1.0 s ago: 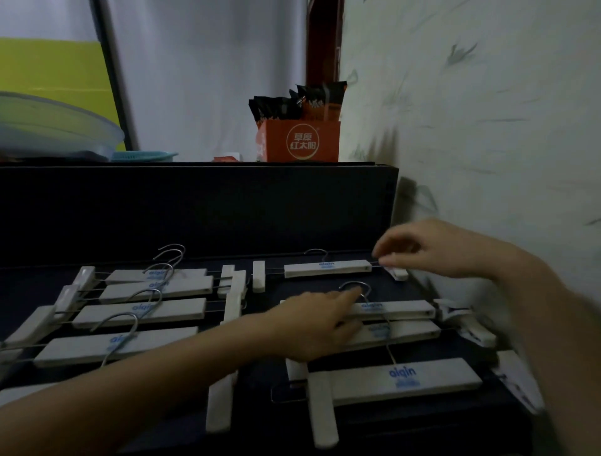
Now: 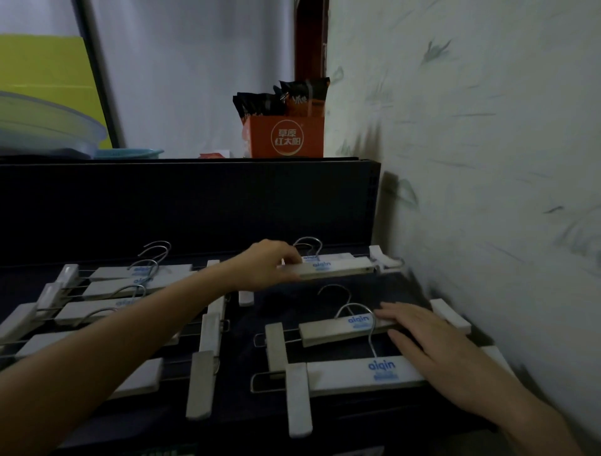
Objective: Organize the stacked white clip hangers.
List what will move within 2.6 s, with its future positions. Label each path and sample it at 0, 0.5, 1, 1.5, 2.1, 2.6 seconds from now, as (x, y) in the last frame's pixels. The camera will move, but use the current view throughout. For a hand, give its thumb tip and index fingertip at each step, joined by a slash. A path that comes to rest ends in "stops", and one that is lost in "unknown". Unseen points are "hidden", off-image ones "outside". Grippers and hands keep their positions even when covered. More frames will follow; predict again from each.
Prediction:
white clip hanger: (357, 326) (358, 328) (359, 328) (364, 317) (330, 296) (330, 298)
white clip hanger: (381, 372) (381, 372) (381, 372) (391, 378) (353, 358) (341, 331)
left hand: (304, 273)/(305, 262) (300, 281)/(303, 267) (378, 389)/(352, 352) (380, 392)/(373, 349) (340, 369)/(340, 334) (328, 340)/(324, 314)
right hand: (384, 325)/(364, 301) (380, 325)/(364, 301) (381, 330)/(365, 310) (387, 325)/(379, 306) (349, 300)/(341, 283) (370, 272)/(360, 257)

